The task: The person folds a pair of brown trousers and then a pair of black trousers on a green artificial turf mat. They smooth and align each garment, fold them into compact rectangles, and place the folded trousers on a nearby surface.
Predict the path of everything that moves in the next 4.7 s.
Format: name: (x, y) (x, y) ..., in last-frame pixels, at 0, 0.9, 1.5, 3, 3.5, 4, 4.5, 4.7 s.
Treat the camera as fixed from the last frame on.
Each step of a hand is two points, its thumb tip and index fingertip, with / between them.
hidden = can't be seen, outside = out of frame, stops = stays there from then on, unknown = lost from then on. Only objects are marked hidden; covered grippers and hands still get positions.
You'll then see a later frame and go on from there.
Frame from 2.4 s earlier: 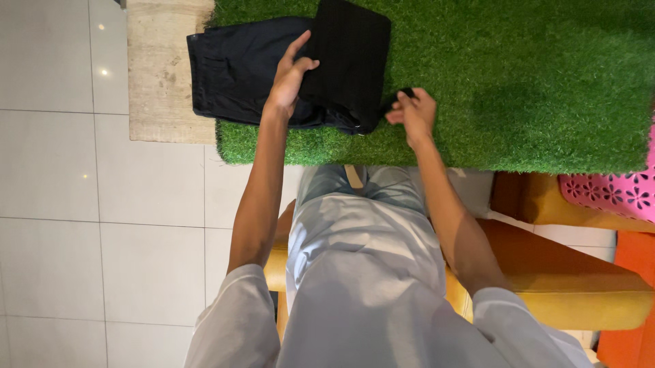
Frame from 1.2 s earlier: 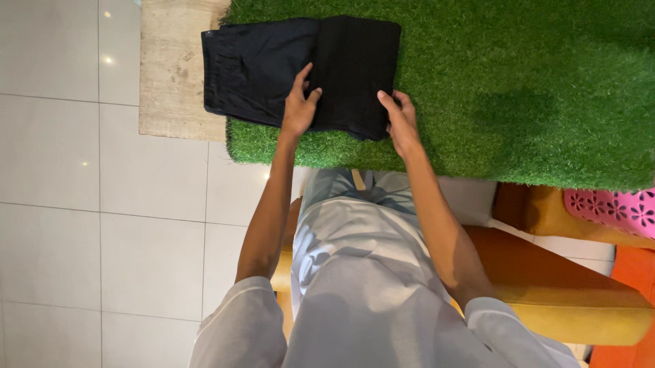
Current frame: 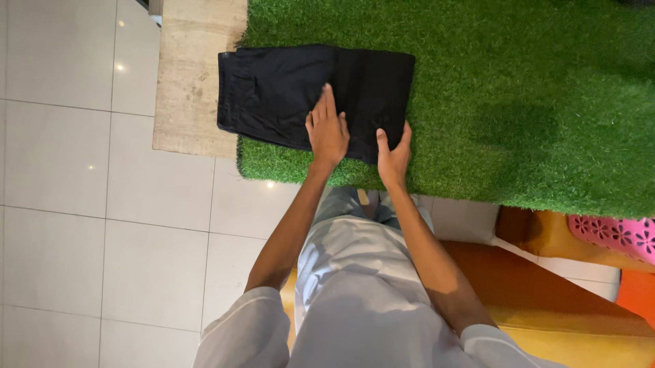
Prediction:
left hand: (342, 112)/(329, 86) (374, 105)/(361, 77) (383, 103)/(374, 72) (316, 116)/(335, 110) (328, 111)/(327, 97) (306, 117)/(287, 93) (296, 116)/(278, 91) (306, 140)/(294, 119)
right hand: (380, 130)/(402, 117) (379, 134)/(404, 119) (379, 129)/(401, 113) (329, 160)/(325, 125) (331, 152)/(344, 116) (324, 139)/(333, 108) (329, 109)/(332, 79) (317, 89)/(314, 60)

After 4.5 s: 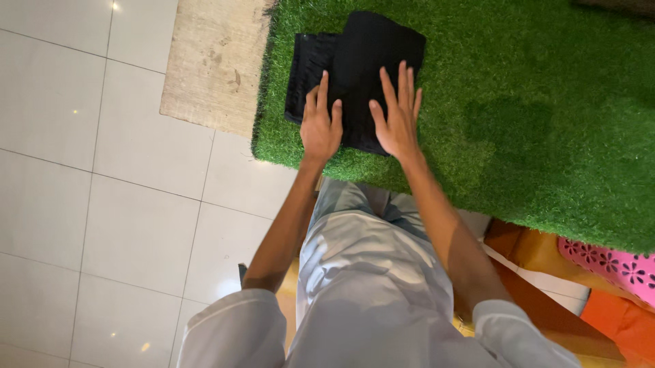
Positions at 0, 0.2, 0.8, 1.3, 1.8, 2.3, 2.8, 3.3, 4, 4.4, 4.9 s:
black trousers: (358, 82) (355, 81) (353, 80) (355, 85) (358, 85) (359, 85) (359, 82) (360, 82) (383, 86) (362, 67) (310, 70)
left hand: (338, 103)/(324, 73) (345, 130)/(337, 105) (309, 135)/(313, 133) (297, 110)/(297, 127) (320, 106)/(293, 98) (321, 102)/(318, 120) (354, 127)/(328, 112) (338, 113)/(311, 105) (338, 117)/(332, 122) (326, 111)/(326, 111) (281, 98)/(275, 91)
right hand: (372, 101)/(380, 70) (364, 78)/(366, 46) (373, 79)/(373, 50) (379, 104)/(388, 76) (383, 115)/(393, 88) (384, 116)/(394, 88) (384, 115)/(396, 89) (380, 119)/(405, 102) (390, 114)/(410, 92) (341, 99)/(383, 59) (317, 89)/(329, 67)

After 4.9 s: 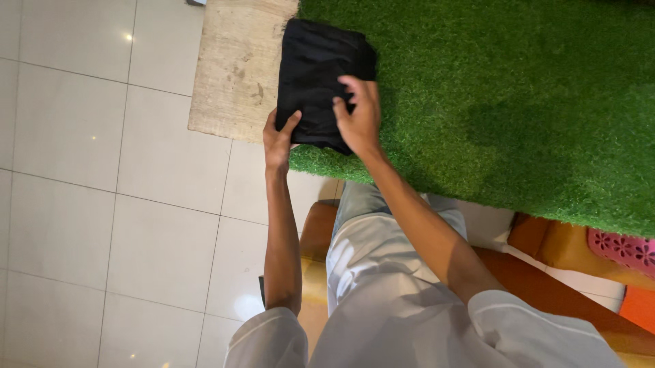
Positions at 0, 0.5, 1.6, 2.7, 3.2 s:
black trousers: (323, 84) (324, 89) (404, 126) (408, 124) (487, 111)
left hand: (297, 113)/(289, 106) (312, 130)/(299, 112) (390, 75)/(371, 68) (365, 86)/(365, 100) (364, 100)/(361, 85)
right hand: (331, 102)/(342, 80) (347, 87)/(359, 94) (412, 112)/(418, 83) (462, 106)/(458, 55) (632, 92)/(639, 91)

